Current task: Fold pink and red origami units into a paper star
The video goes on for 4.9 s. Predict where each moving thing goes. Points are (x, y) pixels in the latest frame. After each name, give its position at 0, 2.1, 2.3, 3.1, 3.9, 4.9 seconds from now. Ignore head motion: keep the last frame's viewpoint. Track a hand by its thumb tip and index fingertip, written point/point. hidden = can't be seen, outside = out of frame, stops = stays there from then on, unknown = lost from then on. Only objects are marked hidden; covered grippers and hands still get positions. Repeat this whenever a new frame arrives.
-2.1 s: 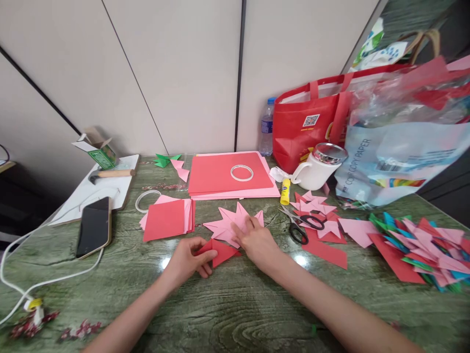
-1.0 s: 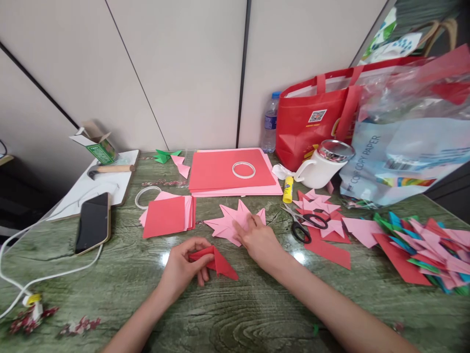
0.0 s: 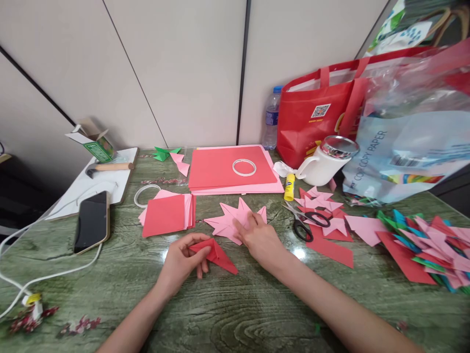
red folded origami unit: (216, 255) hidden hidden (237, 248) (242, 253) (226, 254)
right hand: (237, 234)/(234, 219) (253, 223)/(245, 222) (252, 223)/(245, 220) (247, 245)/(245, 236) (247, 248)/(245, 237) (239, 271)/(226, 248)

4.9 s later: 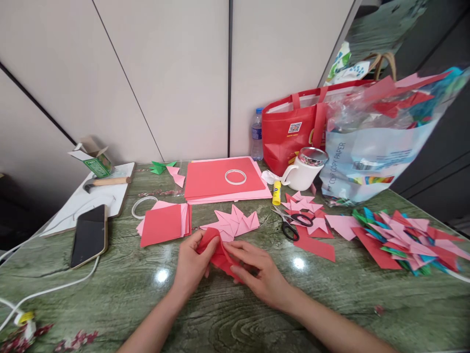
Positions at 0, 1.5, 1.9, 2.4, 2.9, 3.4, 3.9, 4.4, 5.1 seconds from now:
red folded origami unit: (221, 254) (230, 257) (230, 251) (230, 248) (228, 254) (237, 249) (239, 251) stops
left hand: (220, 237)/(217, 244) (227, 250)/(226, 241) (231, 260)/(227, 239) (231, 261)/(225, 238) (220, 240)/(217, 228) (226, 242)/(225, 244) (228, 245)/(231, 252) (236, 250)/(231, 254) (231, 250)/(229, 240)
right hand: (233, 268)/(221, 248) (235, 256)/(232, 251) (242, 258)/(236, 250) (244, 254)/(238, 246) (241, 263)/(231, 248) (249, 237)/(246, 251) (249, 237)/(246, 252) (242, 248)/(243, 249) (244, 242)/(246, 251)

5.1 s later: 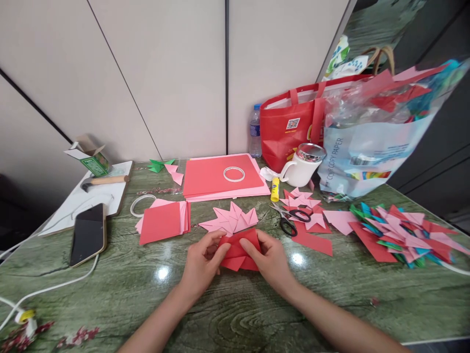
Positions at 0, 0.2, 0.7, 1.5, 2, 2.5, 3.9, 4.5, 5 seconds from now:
red folded origami unit: (238, 250) (236, 249) (225, 254) (229, 263) (226, 254) (227, 256) (226, 257) (228, 261) (230, 259)
left hand: (229, 246)/(227, 236) (226, 243)/(226, 236) (220, 242)/(225, 236) (225, 245)/(230, 240) (216, 242)/(218, 233) (224, 252)/(216, 234) (225, 252)/(225, 247) (230, 254)/(227, 248) (214, 247)/(225, 238)
right hand: (242, 238)/(244, 247) (243, 240)/(245, 244) (234, 262)/(231, 253) (230, 264)/(231, 263) (230, 262)/(229, 253) (235, 257)/(233, 244) (239, 244)/(236, 241) (234, 254)/(234, 252) (233, 255)/(234, 254)

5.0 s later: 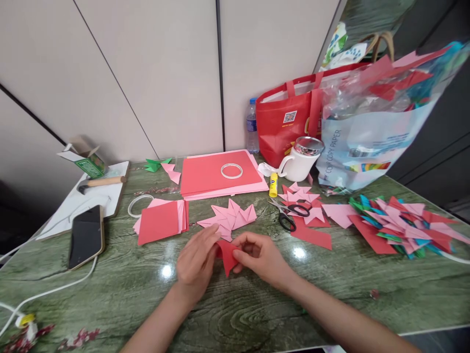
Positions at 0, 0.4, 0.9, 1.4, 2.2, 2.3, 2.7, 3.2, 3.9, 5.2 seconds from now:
red folded origami unit: (228, 257) (231, 262) (231, 260) (232, 255) (231, 254) (230, 254) (230, 256) (229, 255) (235, 259) (230, 246)
left hand: (211, 246)/(222, 237) (219, 249)/(229, 237) (218, 248)/(231, 240) (221, 253)/(235, 242) (227, 253)/(235, 245) (226, 253)/(235, 245) (224, 252)/(233, 245) (222, 250)/(231, 243) (225, 249)/(234, 243) (225, 247)/(232, 239)

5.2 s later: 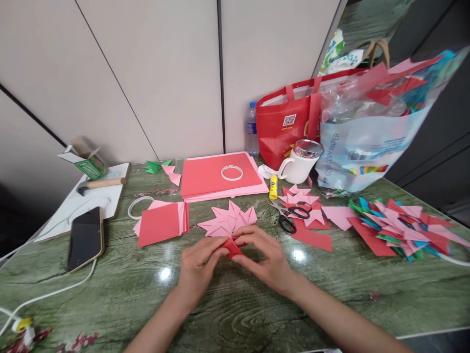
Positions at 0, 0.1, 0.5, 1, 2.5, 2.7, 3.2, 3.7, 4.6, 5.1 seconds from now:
red folded origami unit: (231, 248) (231, 248) (233, 251) (234, 252) (232, 262) (231, 263) (231, 254) (233, 248) (228, 254) (223, 239)
left hand: (226, 249)/(233, 241) (227, 250)/(235, 241) (230, 253)/(238, 247) (231, 252)/(238, 245) (232, 249)/(232, 255) (233, 249)/(231, 255) (239, 254)/(239, 257) (239, 254)/(240, 254) (232, 246)/(227, 255) (222, 235)/(220, 244)
right hand: (235, 256)/(234, 247) (236, 256)/(233, 245) (237, 251)/(233, 249) (236, 250)/(234, 249) (231, 253)/(231, 253) (231, 254)/(229, 246) (235, 245)/(233, 238) (236, 240)/(235, 237) (234, 236)/(241, 248) unknown

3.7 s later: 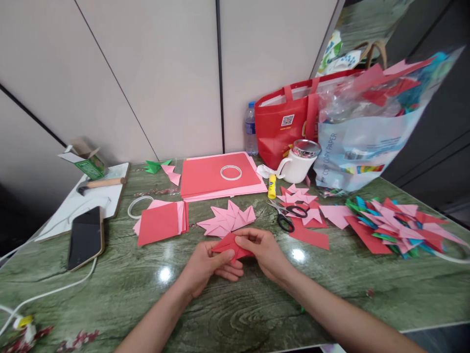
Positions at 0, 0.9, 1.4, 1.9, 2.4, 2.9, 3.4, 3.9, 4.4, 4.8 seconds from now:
red folded origami unit: (231, 246) (227, 252) (221, 237) (214, 256) (223, 269) (215, 248) (211, 251) (206, 246) stops
left hand: (238, 252)/(239, 251) (230, 243)/(226, 253) (221, 233)/(219, 242) (221, 243)/(215, 250) (231, 272)/(222, 248) (193, 260)/(207, 251) (191, 262)/(205, 253) (190, 259)/(203, 253) (205, 256)/(205, 248) (201, 251)/(204, 242)
right hand: (234, 238)/(233, 235) (233, 234)/(239, 246) unknown

